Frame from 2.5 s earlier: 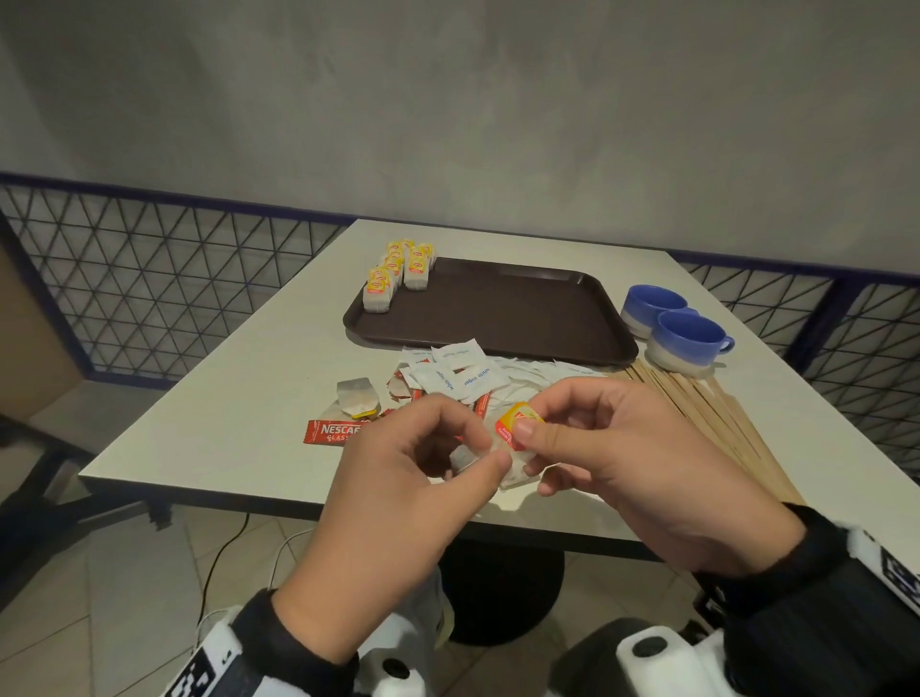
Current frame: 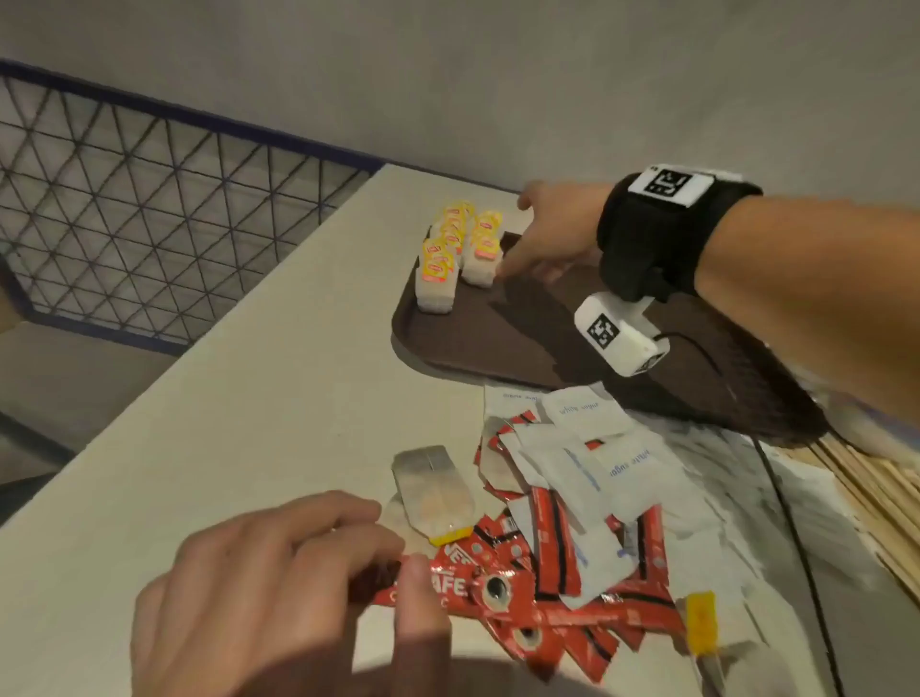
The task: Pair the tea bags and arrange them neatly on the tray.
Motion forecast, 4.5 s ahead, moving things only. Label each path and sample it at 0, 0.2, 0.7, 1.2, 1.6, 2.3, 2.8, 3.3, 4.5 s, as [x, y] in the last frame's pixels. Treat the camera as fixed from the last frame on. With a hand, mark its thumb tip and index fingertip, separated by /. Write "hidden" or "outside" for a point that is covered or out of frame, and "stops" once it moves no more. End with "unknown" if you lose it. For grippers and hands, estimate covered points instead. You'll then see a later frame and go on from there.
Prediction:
tea bag with yellow tag: [747, 671] [747, 671] outside outside outside outside outside outside outside
left hand: [426, 583]/[419, 568] [414, 566]/[401, 554] [535, 672]/[535, 672] [768, 691]/[720, 630] [779, 682]/outside [882, 695]/outside [813, 615]/[837, 576] [794, 558]/[845, 530] outside
right hand: [498, 280]/[516, 241] [624, 369]/[621, 362] outside outside [878, 678]/[855, 666] [878, 680]/[856, 661] [869, 684]/[845, 662] outside/[850, 695] outside

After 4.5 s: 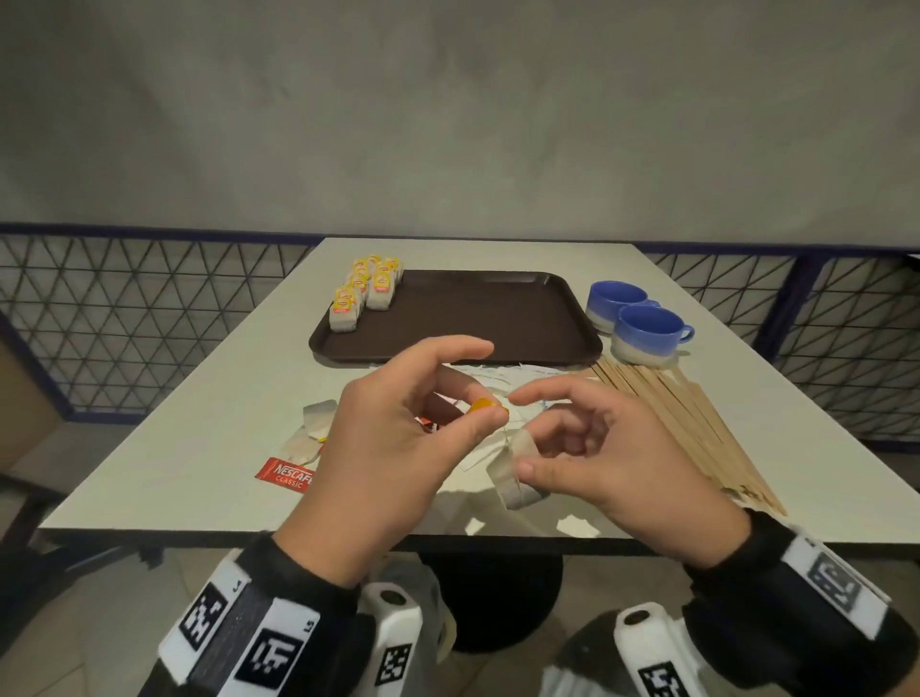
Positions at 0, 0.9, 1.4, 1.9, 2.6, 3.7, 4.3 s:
tea bag with yellow tag: [516, 470] [519, 463] [505, 424] [503, 438] [491, 446] [416, 437] [314, 419]
left hand: [505, 416]/[498, 350] [504, 434]/[498, 402] [500, 426]/[483, 395] [477, 433]/[473, 382] [493, 445]/[477, 413] [451, 442]/[449, 456] [367, 416]/[339, 381]
right hand: [519, 469]/[513, 402] [543, 463]/[534, 434] [533, 436]/[536, 422] [526, 433]/[514, 434] [510, 427]/[510, 429] [454, 414]/[455, 415] [376, 404]/[379, 380]

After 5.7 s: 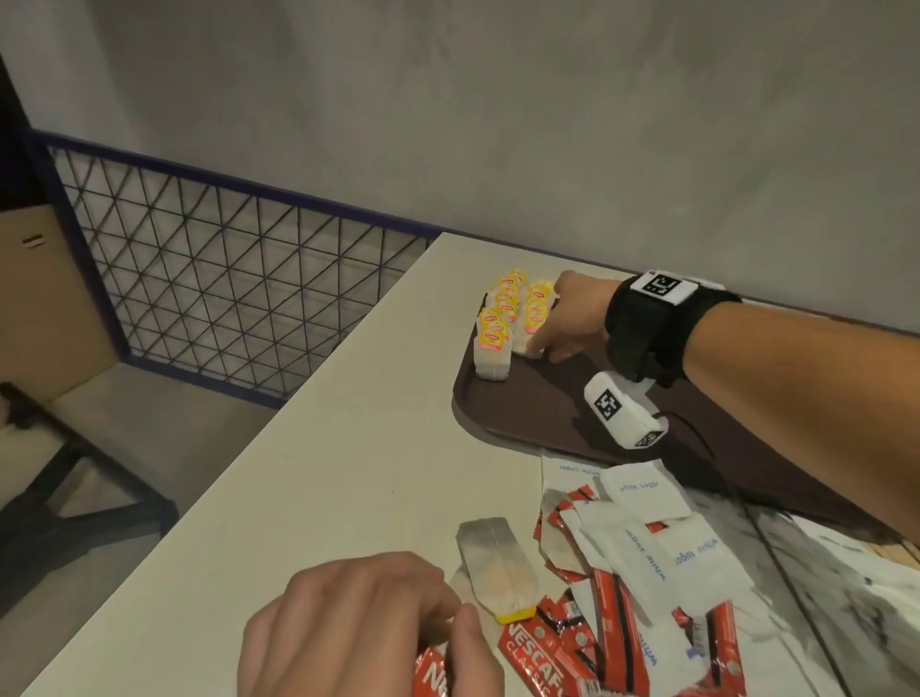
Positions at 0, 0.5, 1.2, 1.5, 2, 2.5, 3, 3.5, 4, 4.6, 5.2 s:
tea bag with yellow tag: [528, 332] [536, 350] stops
tea bag with yellow tag: [497, 568] [505, 568] [466, 619] [459, 618] [482, 558] [439, 581] [416, 554] [423, 546] [452, 517] [418, 576] [425, 539]
tea bag with yellow tag: [467, 592] [467, 592] hidden hidden hidden [423, 597] [413, 587] [416, 596] [411, 574] [416, 609] [413, 556]
left hand: [497, 647]/[476, 637] [477, 654]/[474, 603] [435, 636]/[448, 594] [427, 635]/[446, 621] [398, 614]/[425, 575] [452, 573]/[469, 592] [423, 553]/[439, 572] [388, 534]/[422, 548] [389, 540]/[423, 548] [394, 552]/[437, 572] [432, 597]/[409, 515]
right hand: [531, 353]/[550, 324] [521, 633]/[492, 562] [470, 662]/[477, 623] [462, 634]/[507, 626] [492, 525]/[501, 544] [485, 585]/[460, 591] [418, 525]/[424, 513] [421, 534]/[416, 495] [463, 501]/[453, 479] [407, 575]/[402, 492] [441, 550]/[447, 533]

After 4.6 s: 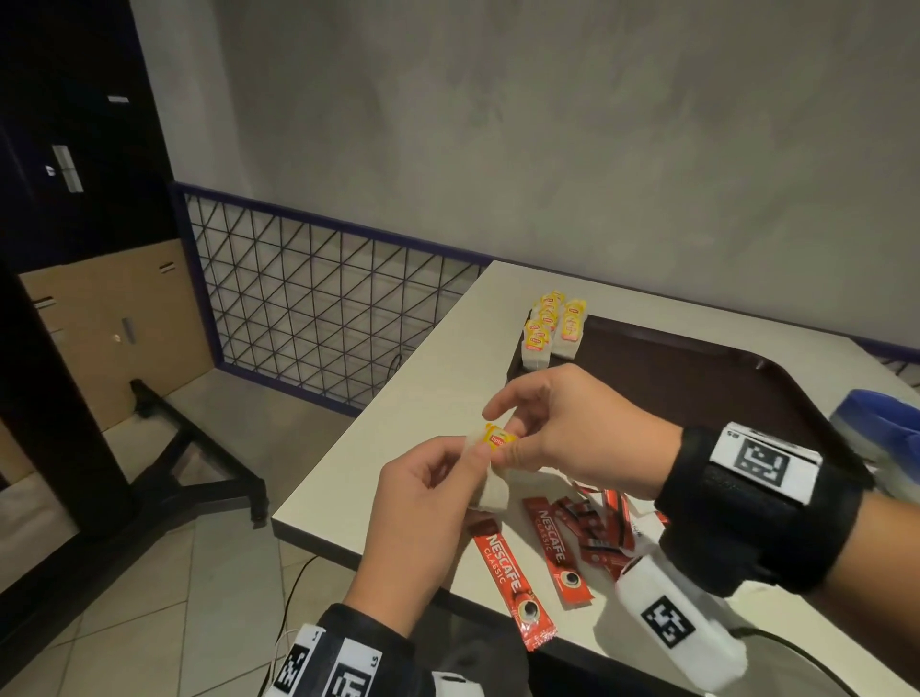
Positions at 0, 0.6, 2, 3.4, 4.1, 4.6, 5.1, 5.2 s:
tea bag with yellow tag: [492, 463] [495, 443] [561, 353] stops
tea bag with yellow tag: [489, 486] [486, 455] [558, 358] [566, 360] stops
tea bag with yellow tag: hidden hidden [578, 464] [594, 395] [696, 546] [726, 626] [639, 527] [637, 528]
left hand: [479, 444]/[504, 456] [500, 472]/[487, 427] [518, 495]/[502, 518] [575, 546]/[546, 505] [688, 527]/[697, 563] [717, 560]/[731, 568] [601, 484]/[600, 477] [594, 484]/[602, 482]
right hand: [487, 456]/[482, 417] [506, 445]/[508, 443] [565, 370]/[567, 338] [605, 393]/[585, 366] [716, 503]/[696, 498] [724, 599]/[704, 589] [720, 607]/[708, 600] [715, 610]/[705, 602]

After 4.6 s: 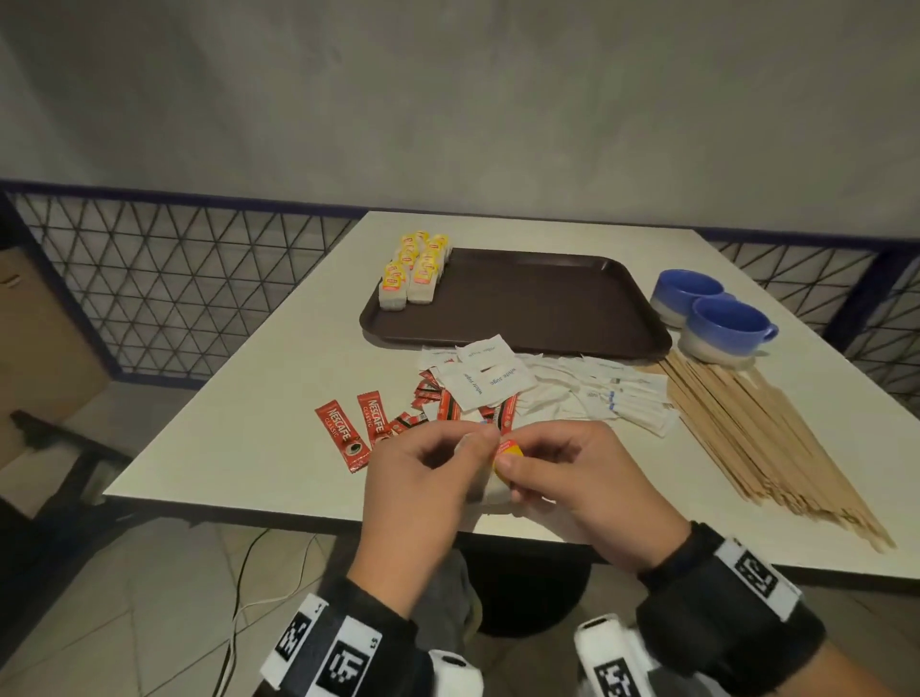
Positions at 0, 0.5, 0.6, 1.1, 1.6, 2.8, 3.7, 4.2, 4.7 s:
tea bag with yellow tag: [492, 474] [425, 416] [423, 417] [458, 415] [472, 447] [496, 494] [513, 541] [506, 509] [514, 475]
left hand: [492, 427]/[500, 430] [387, 388]/[402, 384] [387, 390]/[402, 387] [419, 392]/[445, 390] [450, 401]/[465, 399] [509, 442]/[510, 422] [540, 492]/[519, 410] [516, 451]/[508, 416] [501, 485]/[496, 466]
right hand: [505, 457]/[493, 454] [506, 464]/[504, 463] [500, 467]/[499, 465] [505, 457]/[498, 470] [517, 432]/[505, 437] [531, 433]/[502, 421] [538, 484]/[518, 459] [527, 491]/[521, 470] [519, 469]/[531, 453]

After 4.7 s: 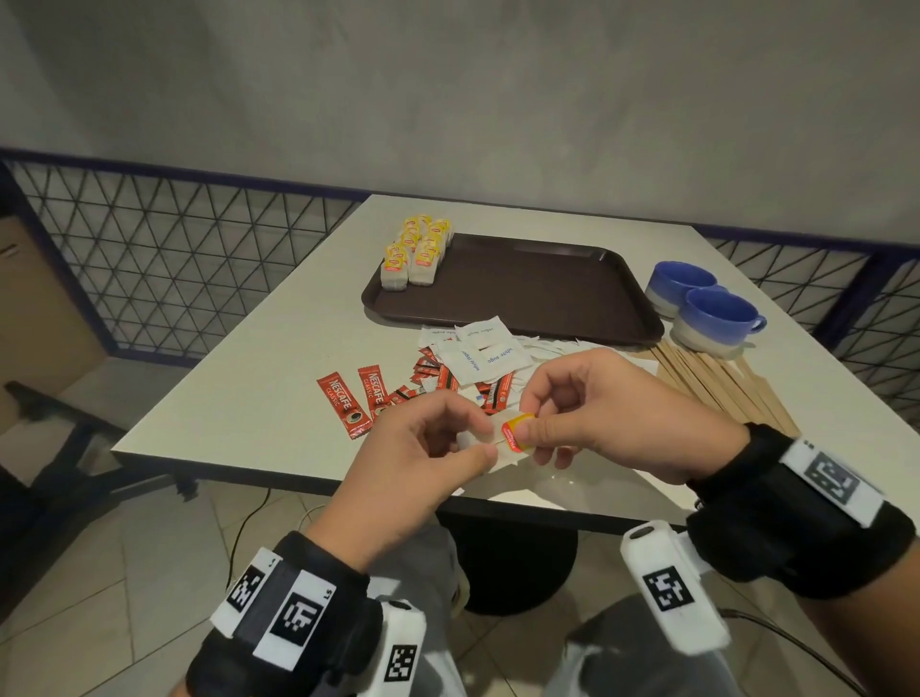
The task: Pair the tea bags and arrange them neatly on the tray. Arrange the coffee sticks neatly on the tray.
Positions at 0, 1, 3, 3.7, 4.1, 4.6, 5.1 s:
tea bag with yellow tag: [509, 438] [483, 432] [417, 272] stops
red Nescafe coffee stick: [345, 404] [345, 404] [345, 404] [338, 395] [387, 418] [368, 405] [350, 391]
red Nescafe coffee stick: [375, 391] [375, 391] [375, 391] [375, 391] [369, 386] [361, 379] [353, 372]
bunch of white sugar packets: [482, 351] [482, 351] [482, 351] [499, 349] [562, 356] hidden hidden
left hand: [496, 453]/[492, 433] [492, 443]/[480, 428] [353, 470]/[336, 467] [355, 381]/[348, 383] [423, 414]/[404, 391] [414, 403]/[410, 362] [358, 392]/[362, 363]
right hand: [514, 437]/[525, 424] [496, 426]/[503, 412] [416, 290]/[423, 270] [499, 365]/[475, 339] [554, 372]/[549, 358] [494, 372]/[471, 359] [451, 399]/[474, 398]

